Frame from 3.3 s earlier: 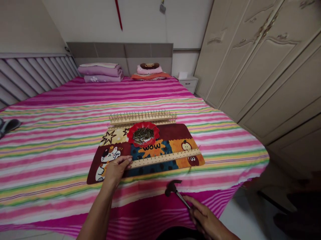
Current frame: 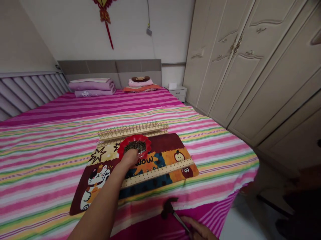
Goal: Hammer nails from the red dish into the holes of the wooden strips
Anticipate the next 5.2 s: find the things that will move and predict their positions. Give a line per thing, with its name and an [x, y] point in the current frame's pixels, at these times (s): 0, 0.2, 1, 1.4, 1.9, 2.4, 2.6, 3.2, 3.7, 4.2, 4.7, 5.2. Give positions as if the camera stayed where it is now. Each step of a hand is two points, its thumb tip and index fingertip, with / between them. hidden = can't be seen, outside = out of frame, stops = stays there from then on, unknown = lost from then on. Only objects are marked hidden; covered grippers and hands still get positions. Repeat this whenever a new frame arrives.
claw hammer: hidden hidden [175, 215] [175, 214] [167, 215] [126, 179] [123, 184] [171, 216] [175, 212] stops
left hand: [137, 155]/[138, 157] [134, 151]/[135, 153] [121, 180]/[118, 180] [121, 180]/[119, 181] [120, 183]/[120, 183] [120, 183]/[121, 184] [120, 184]/[120, 186] [119, 172]/[120, 170] [131, 159]/[133, 159] [132, 156]/[133, 157] [110, 182]/[107, 181] [114, 182]/[112, 182]

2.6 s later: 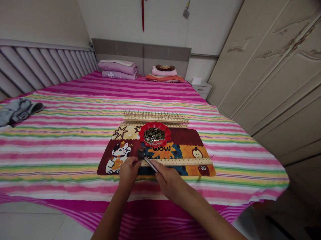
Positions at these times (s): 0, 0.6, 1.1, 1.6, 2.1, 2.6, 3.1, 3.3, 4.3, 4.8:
claw hammer: [148, 161] [184, 202] [186, 200] [185, 200] [184, 200] [185, 201] [183, 202] [170, 191] [178, 202] hidden
left hand: [140, 161]/[140, 163] [142, 150]/[142, 148] [151, 142]/[153, 143] [153, 140]/[154, 141] [135, 156]/[130, 155] [136, 157]/[133, 157] [136, 159]/[135, 159] [137, 160]/[136, 160] [134, 155]/[135, 153] [154, 141]/[155, 142]
right hand: [158, 173]/[148, 159] [197, 218]/[185, 205] [200, 215]/[185, 204] [197, 215]/[185, 203] [196, 215]/[188, 204] [198, 217]/[189, 204] [194, 219]/[185, 206] [184, 209]/[174, 193] [194, 221]/[181, 205] unknown

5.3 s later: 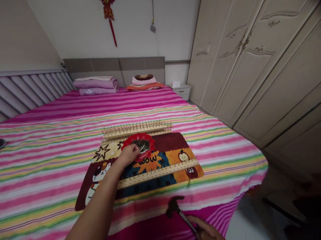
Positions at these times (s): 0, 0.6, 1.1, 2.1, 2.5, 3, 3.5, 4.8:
claw hammer: hidden [181, 213] [181, 214] [116, 183] [118, 188] [155, 203] [182, 213] [182, 212]
left hand: [138, 153]/[139, 153] [107, 181]/[106, 177] [111, 185]/[109, 183] [114, 184]/[115, 185] [113, 185]/[115, 187] [133, 160]/[135, 160] [142, 155]/[142, 156] [103, 185]/[103, 185]

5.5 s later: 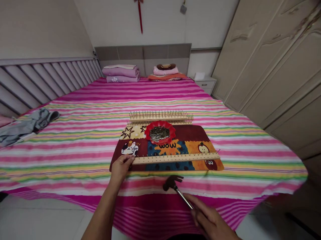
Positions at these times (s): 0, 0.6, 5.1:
claw hammer: [178, 191] [137, 155] [211, 188]
right hand: [192, 209]/[181, 193] [146, 166]/[138, 156] [224, 201]/[213, 190]

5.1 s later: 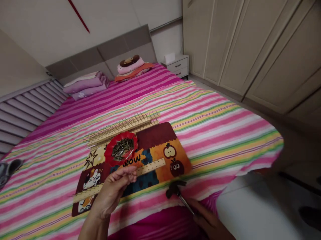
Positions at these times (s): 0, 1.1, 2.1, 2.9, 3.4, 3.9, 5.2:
claw hammer: [182, 197] [183, 198] [174, 167] hidden hidden [181, 201] [182, 182]
metal nail: hidden hidden hidden hidden hidden [127, 156] [158, 163]
left hand: [133, 175]/[134, 169] [162, 163]/[161, 163] [162, 163]/[164, 163] [136, 166]/[138, 164] [128, 155]/[129, 156] [128, 161]/[127, 162] [159, 165]/[160, 165]
right hand: [193, 213]/[185, 198] [195, 216]/[185, 196] [191, 189]/[178, 168] unknown

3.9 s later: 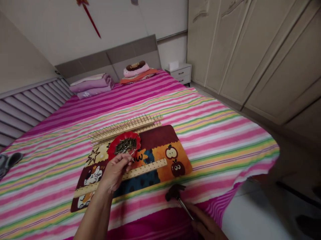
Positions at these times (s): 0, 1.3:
claw hammer: [181, 202] [184, 180]
metal nail: [132, 153] [161, 163]
left hand: [134, 157]/[132, 159] [162, 165]/[162, 165]
right hand: [192, 220]/[183, 203] [195, 203]/[185, 182]

